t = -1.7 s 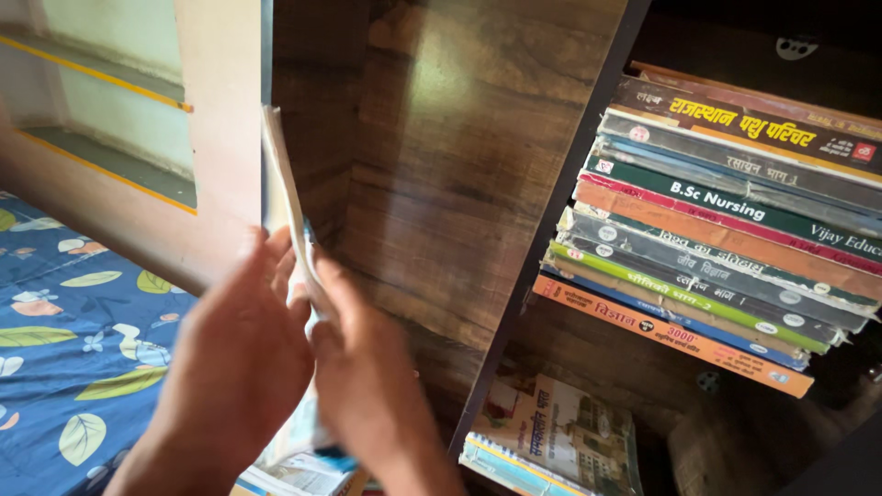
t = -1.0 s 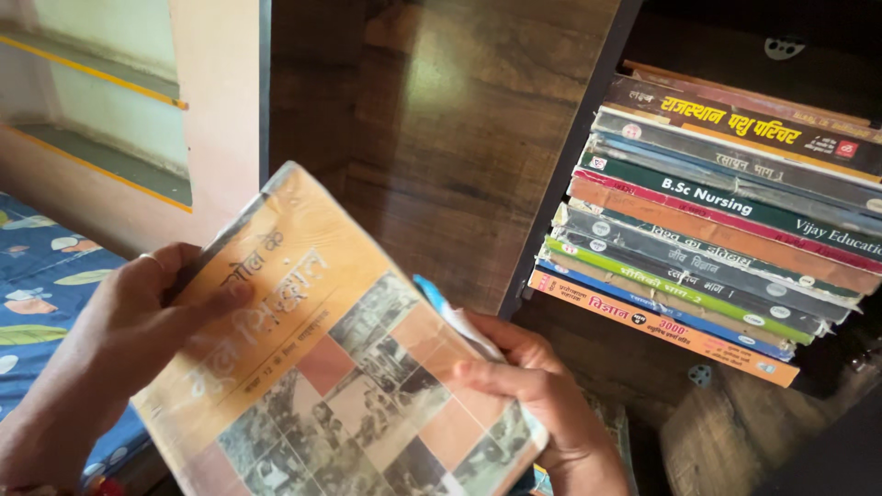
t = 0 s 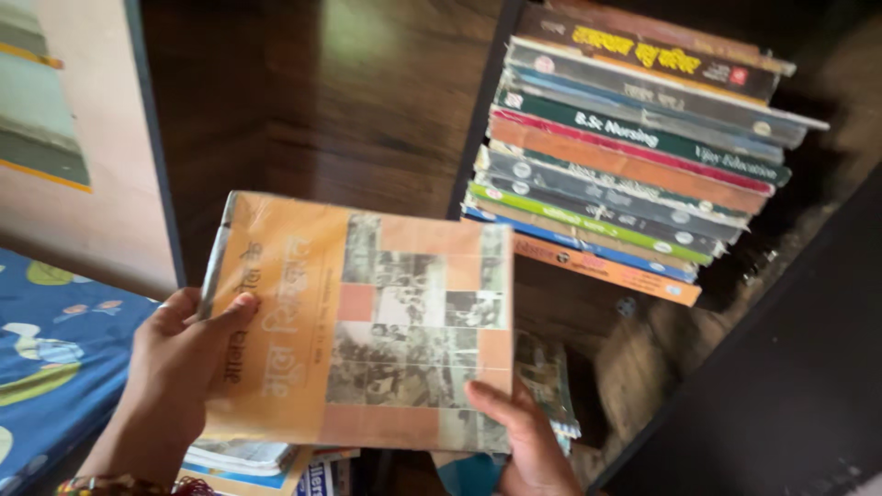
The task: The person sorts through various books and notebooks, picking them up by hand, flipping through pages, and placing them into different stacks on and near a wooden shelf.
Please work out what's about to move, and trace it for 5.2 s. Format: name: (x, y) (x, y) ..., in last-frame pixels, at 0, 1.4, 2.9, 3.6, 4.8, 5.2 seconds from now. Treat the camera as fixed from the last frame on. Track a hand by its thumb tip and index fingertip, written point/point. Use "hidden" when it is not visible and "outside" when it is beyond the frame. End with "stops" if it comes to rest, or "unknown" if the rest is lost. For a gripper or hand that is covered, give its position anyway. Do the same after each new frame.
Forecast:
orange geography textbook with photo collage: (361, 328) (504, 377) (486, 360) (492, 365) stops
blue and white cloth: (469, 473) (580, 494) (514, 458) (512, 454) (323, 360) (240, 360)
left hand: (248, 298)/(243, 298) (431, 385)/(423, 357) (439, 390)/(392, 386) (459, 390)/(421, 371) (324, 360)/(319, 353) (243, 352)/(249, 345)
right hand: (477, 382)/(471, 349) (591, 425)/(581, 411) (543, 410)/(539, 402) (527, 417)/(523, 406) (330, 353)/(342, 330) (243, 353)/(258, 312)

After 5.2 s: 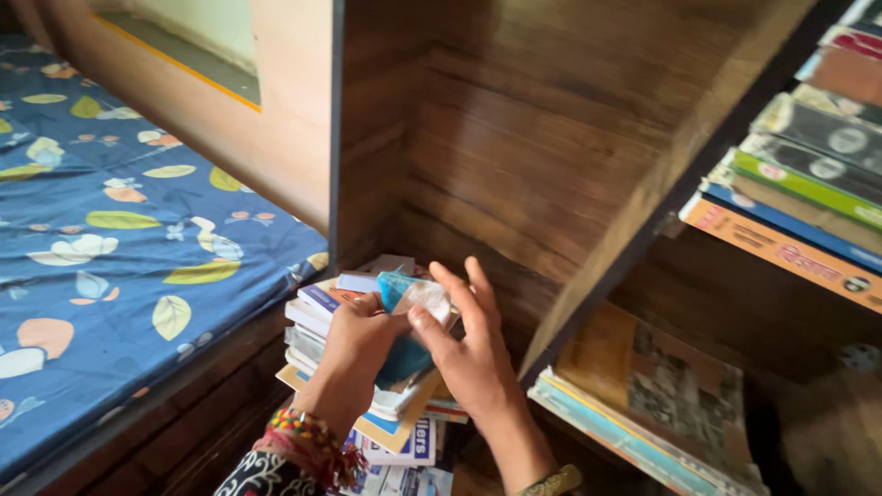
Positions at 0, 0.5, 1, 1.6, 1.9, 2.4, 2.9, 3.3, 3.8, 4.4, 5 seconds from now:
blue and white cloth: (411, 320) (417, 283) (407, 306) (372, 309) (389, 249) (384, 197) (411, 150) (476, 300) (406, 362) (524, 359) (719, 357)
orange history textbook with blue band and four pictures: (331, 296) (331, 296) (331, 296) (401, 301) (352, 257) (369, 296) (385, 306) (398, 289) (377, 271) (455, 315) (457, 310)
left hand: (414, 311)/(418, 304) (394, 274)/(403, 260) (392, 320)/(384, 312) (371, 321)/(353, 305) (420, 307)/(391, 256) (362, 273)/(337, 203) (390, 229)/(405, 206) (381, 196)/(415, 185) (385, 178)/(408, 143) (546, 233)/(494, 145) (345, 264)/(386, 270)
right hand: (419, 314)/(436, 271) (426, 285)/(421, 260) (413, 305)/(416, 273) (385, 321)/(381, 313) (397, 259)/(396, 240) (389, 198)/(379, 192) (412, 194)/(423, 149) (486, 232)/(430, 218) (399, 306)/(394, 250) (504, 336)/(509, 234) (694, 308)/(655, 234)

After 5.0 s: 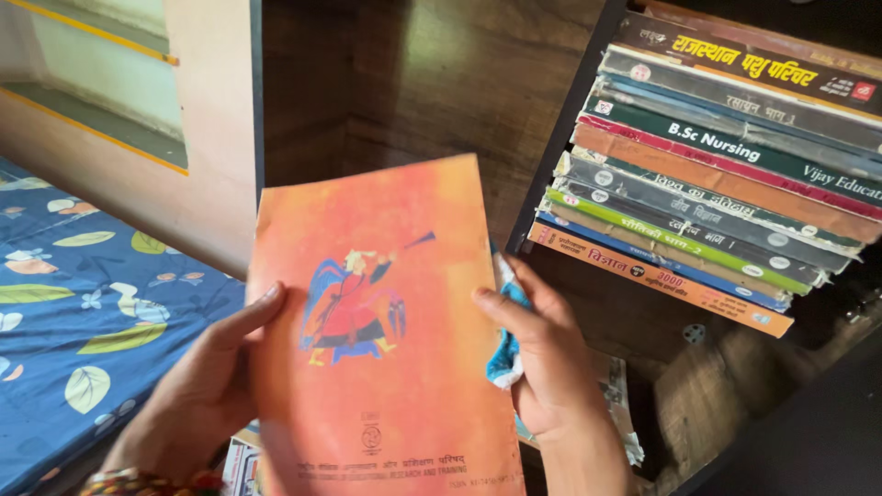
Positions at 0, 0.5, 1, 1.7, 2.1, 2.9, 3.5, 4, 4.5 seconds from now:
blue and white cloth: (506, 324) (424, 235) (419, 203) (336, 317) (419, 289) (634, 332) outside (691, 474) (647, 434)
orange history textbook with blue band and four pictures: (379, 331) (339, 301) (338, 307) (307, 277) (330, 331) (526, 390) (600, 438) (557, 424) (535, 410)
left hand: (270, 296)/(304, 299) (278, 234)/(341, 250) (314, 238)/(354, 238) (304, 208)/(321, 177) (380, 280)/(366, 232) (436, 332)/(392, 285) (519, 397)/(468, 354) (516, 408)/(474, 368) (534, 436)/(477, 388)
right hand: (481, 295)/(472, 254) (407, 283)/(420, 237) (390, 213)/(416, 180) (280, 391)/(337, 236) (398, 323)/(400, 250) (663, 391)/(617, 329) (860, 482)/(748, 437) (685, 423)/(669, 415) (646, 403)/(641, 396)

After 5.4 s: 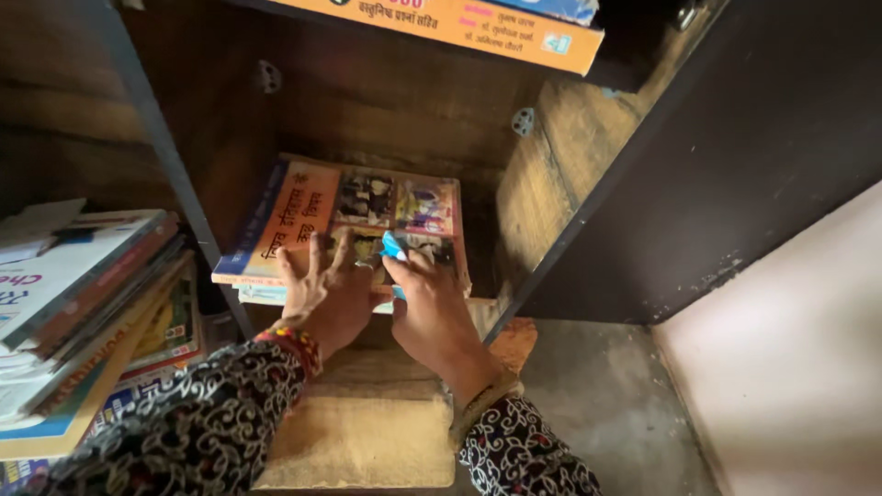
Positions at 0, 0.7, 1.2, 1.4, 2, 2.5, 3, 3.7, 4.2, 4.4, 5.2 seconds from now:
blue and white cloth: (394, 254) (396, 250) (307, 271) (226, 282) outside outside outside outside outside outside outside
orange history textbook with blue band and four pictures: (351, 227) (362, 225) (379, 229) stops
white Chemistry book with blue back cover: (62, 276) (62, 276) (62, 276) (62, 276) (62, 276) (62, 276) (62, 276) (51, 293) (19, 286) outside outside
left hand: (385, 297)/(371, 272) (385, 289)/(369, 237) (290, 310)/(277, 255) (212, 324)/(195, 266) (10, 381)/outside outside outside outside outside outside outside
right hand: (403, 296)/(385, 256) (401, 296)/(387, 257) (312, 288)/(300, 262) (227, 294)/(219, 265) outside outside outside outside outside outside outside

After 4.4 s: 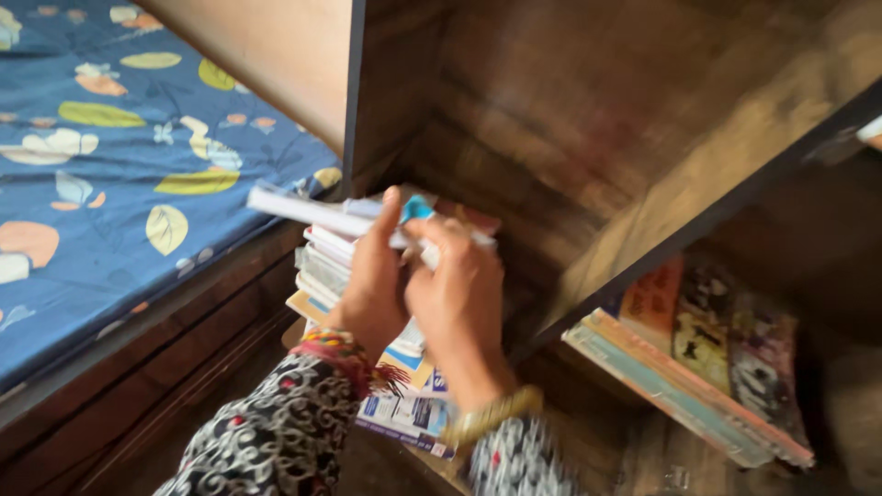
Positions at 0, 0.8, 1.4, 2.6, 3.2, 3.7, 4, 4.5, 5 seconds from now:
blue and white cloth: (419, 218) (525, 157) hidden outside (486, 360) (557, 305) (746, 393) hidden hidden
white Chemistry book with blue back cover: (365, 220) (388, 144) (279, 87) (395, 161) (324, 85) (384, 184) (458, 165) (580, 177) (526, 186)
left hand: (391, 204)/(419, 232) (417, 222)/(446, 180) outside/(273, 23) unknown
right hand: (417, 251)/(411, 223) (510, 159)/(508, 137) unknown

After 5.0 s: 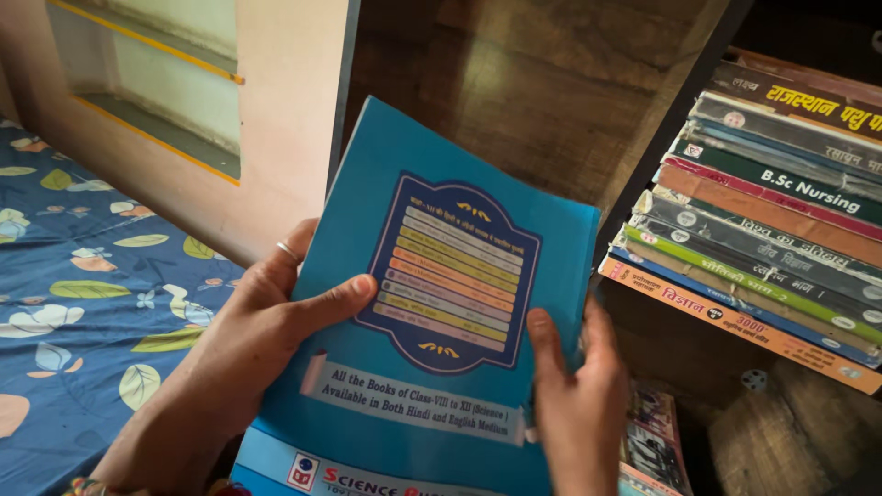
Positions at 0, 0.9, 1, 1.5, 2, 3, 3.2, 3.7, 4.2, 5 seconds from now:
blue and white cloth: hidden hidden hidden (460, 442) (516, 469) hidden hidden outside outside outside
white Chemistry book with blue back cover: (427, 317) (436, 320) (428, 316) (412, 352) (425, 335) (439, 281) (469, 320) (613, 380) (710, 455) (677, 441)
left hand: (369, 285)/(366, 239) (433, 300)/(438, 248) (431, 291)/(434, 242) (484, 288)/(486, 297) (373, 258)/(390, 258) (297, 240)/(321, 221) (321, 244)/(365, 235) (501, 323)/(494, 279) (580, 348)/(562, 304) (578, 397)/(576, 367)
right hand: (538, 317)/(571, 291) (506, 296)/(523, 265) (488, 306)/(503, 289) (479, 325)/(457, 296) (487, 327)/(486, 296) (637, 356)/(570, 319) (712, 375)/(634, 327) outside/(791, 417) outside outside/(804, 486)

